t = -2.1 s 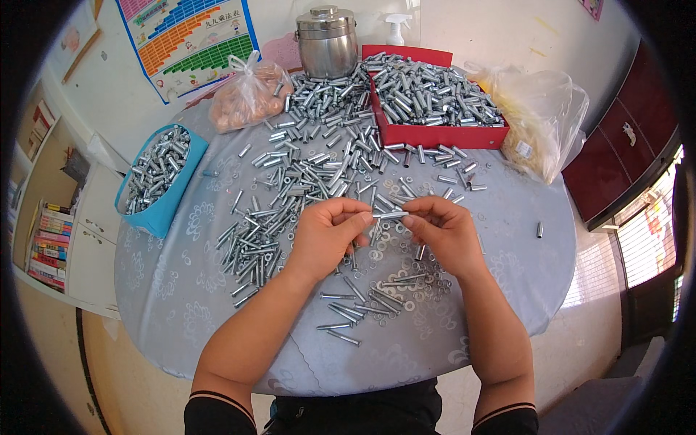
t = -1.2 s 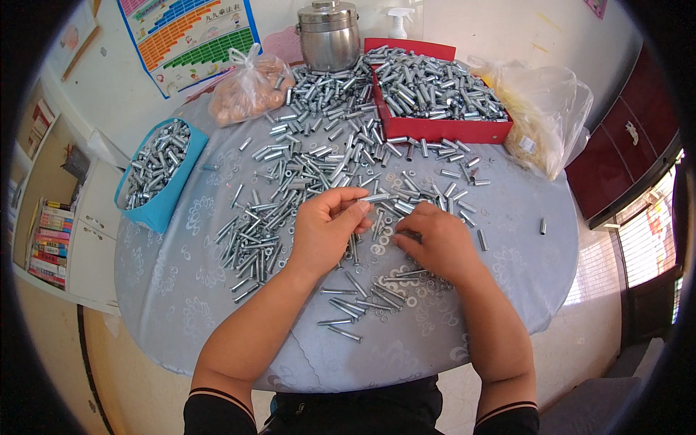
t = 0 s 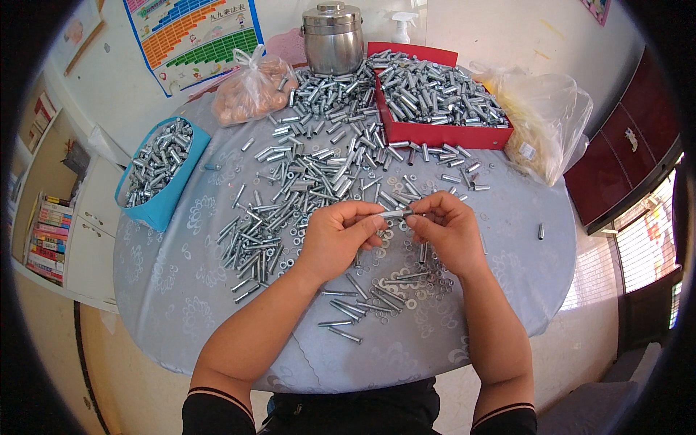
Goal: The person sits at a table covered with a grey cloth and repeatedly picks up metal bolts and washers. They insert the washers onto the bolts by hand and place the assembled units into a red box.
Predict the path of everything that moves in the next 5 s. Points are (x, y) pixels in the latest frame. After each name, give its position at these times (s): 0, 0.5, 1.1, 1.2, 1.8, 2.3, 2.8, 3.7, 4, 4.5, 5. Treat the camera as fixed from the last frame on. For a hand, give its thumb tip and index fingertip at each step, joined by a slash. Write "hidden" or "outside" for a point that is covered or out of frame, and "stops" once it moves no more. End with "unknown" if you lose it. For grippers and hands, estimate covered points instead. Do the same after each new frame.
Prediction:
small metal hex nut: hidden hidden hidden hidden hidden hidden hidden (422, 210) (413, 214) (408, 216) (405, 216)
right hand: (410, 218)/(414, 212) (412, 218)/(410, 212) (413, 247)/(415, 241) (415, 241)/(416, 235) (416, 213)/(414, 214) (414, 218)/(411, 214) (439, 233)/(437, 226) (426, 217)/(427, 210) (419, 219)/(416, 211) (416, 217)/(409, 208) (410, 224)/(404, 212)

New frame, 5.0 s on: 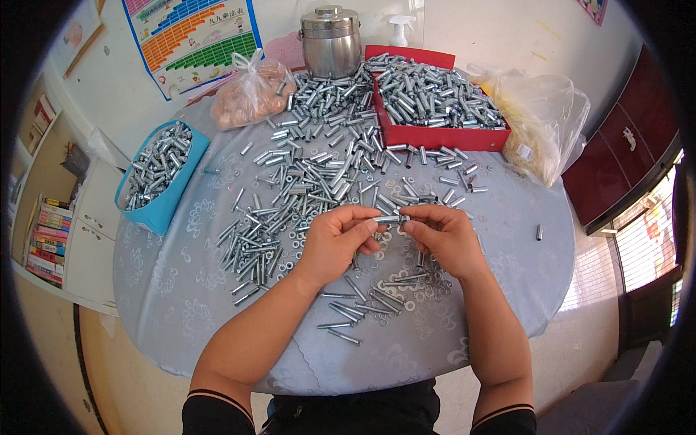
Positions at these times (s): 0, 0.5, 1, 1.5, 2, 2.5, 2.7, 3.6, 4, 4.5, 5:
right hand: (408, 227)/(403, 214) (413, 213)/(412, 228) (407, 218)/(407, 222) (407, 229)/(408, 228) (406, 226)/(404, 221) (407, 223)/(404, 220) (405, 230)/(406, 221) (415, 222)/(414, 218) (484, 167)/(471, 151) (450, 187)/(442, 184) (446, 191)/(441, 190)

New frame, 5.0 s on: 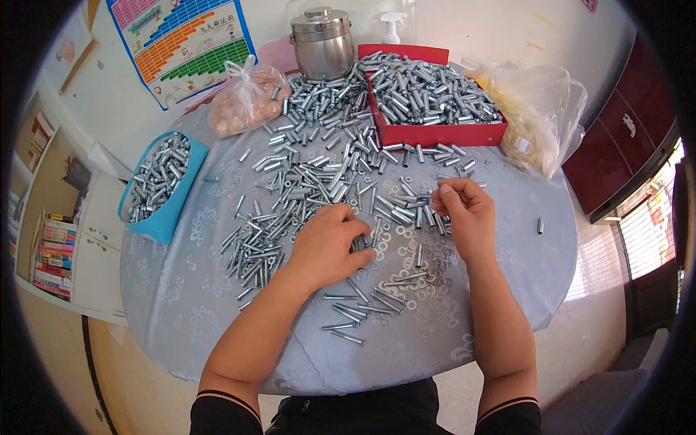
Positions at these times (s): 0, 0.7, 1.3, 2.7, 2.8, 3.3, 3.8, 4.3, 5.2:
silver metal bolt: hidden (360, 211) (379, 218) (381, 219) (381, 218) (384, 219) stops
silver metal sleeve: hidden hidden (402, 208) (384, 218) (384, 217) (386, 219) stops
left hand: (369, 251)/(366, 231) (356, 221)/(358, 210) (369, 226)/(374, 216) (372, 225)/(375, 216) (371, 225)/(374, 216) stops
right hand: (443, 189)/(439, 188) (413, 219)/(410, 202) (412, 210)/(410, 198) (406, 232)/(409, 225) (410, 224)/(412, 220) (406, 218)/(404, 216) (408, 226)/(404, 211) (403, 226)/(399, 214) (410, 221)/(411, 218)

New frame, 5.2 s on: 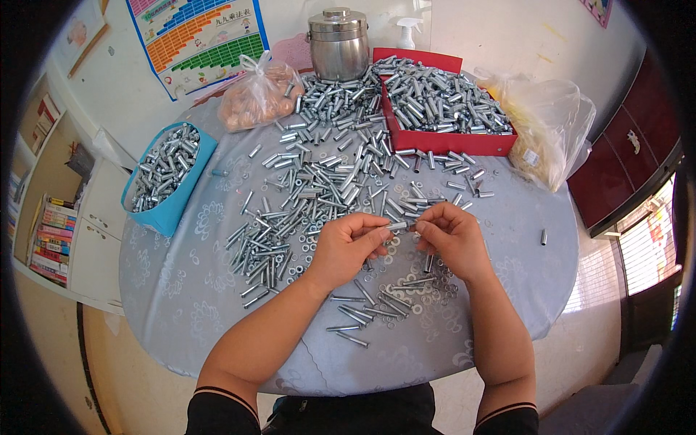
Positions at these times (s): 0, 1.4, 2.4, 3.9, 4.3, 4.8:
silver metal bolt: (396, 226) (382, 214) (398, 228) stops
silver metal sleeve: (397, 226) (384, 213) (399, 228) stops
left hand: (383, 232)/(386, 225) (370, 221)/(374, 212) (382, 234)/(387, 225) stops
right hand: (419, 226)/(420, 224) (401, 238)/(401, 229) (416, 219)/(416, 235) (417, 221)/(415, 234) (410, 228)/(409, 224) (413, 230)/(412, 225)

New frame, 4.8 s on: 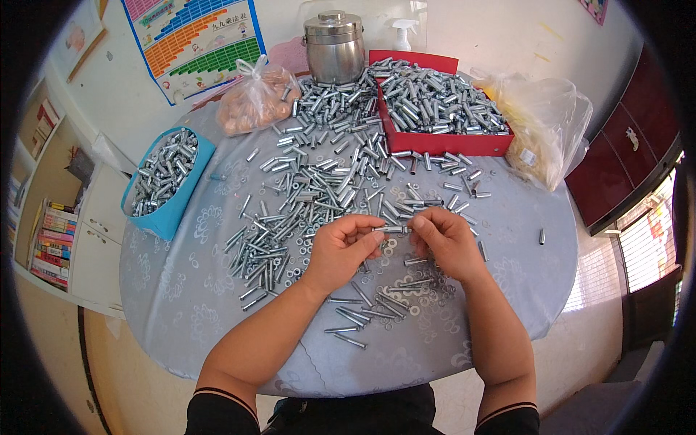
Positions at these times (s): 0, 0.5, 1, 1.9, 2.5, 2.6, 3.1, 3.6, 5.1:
silver metal bolt: (389, 229) (390, 232) (404, 244) hidden hidden hidden hidden hidden hidden
silver metal sleeve: (391, 229) (392, 232) (404, 244) hidden hidden hidden hidden hidden hidden
silver metal bolt: hidden hidden hidden hidden hidden hidden (358, 216) (370, 221) (385, 222)
silver metal sleeve: (415, 261) (415, 261) (415, 261) (415, 261) (415, 261) (414, 261) (419, 241) (423, 220) (410, 223)
left hand: (377, 236)/(381, 224) (380, 239)/(384, 226) (377, 234)/(380, 215) (382, 242)/(387, 235) (384, 246)/(378, 233) (382, 245)/(377, 235) (363, 217)/(362, 192) (364, 215)/(366, 199) (374, 226)/(377, 216)
right hand: (410, 231)/(408, 227) (407, 233)/(406, 232) (417, 235)/(417, 237) (462, 188)/(451, 192) (428, 237)/(427, 235) (424, 254)/(423, 248) (425, 241)/(420, 229) (430, 222)/(429, 212) (420, 228)/(421, 222)

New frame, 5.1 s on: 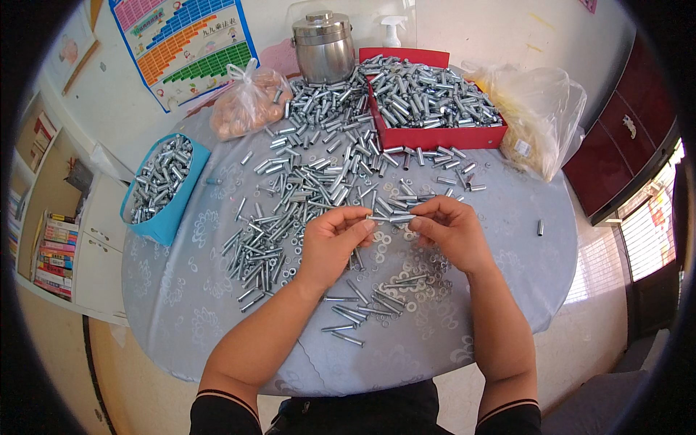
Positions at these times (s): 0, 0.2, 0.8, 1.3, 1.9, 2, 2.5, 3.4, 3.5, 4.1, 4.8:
silver metal sleeve: (402, 219) (403, 220) (391, 222) (377, 220) (384, 222) (386, 223) (389, 224) (376, 217) (376, 216) (383, 219) (385, 220)
right hand: (413, 224)/(414, 217) (415, 222)/(415, 216) (408, 225)/(404, 219) (411, 245)/(409, 236) (414, 226)/(417, 222) (410, 222)/(413, 219) (407, 224)/(407, 217) (402, 233)/(400, 226) (405, 227)/(405, 222) (410, 215)/(407, 211) (406, 221)/(404, 215)

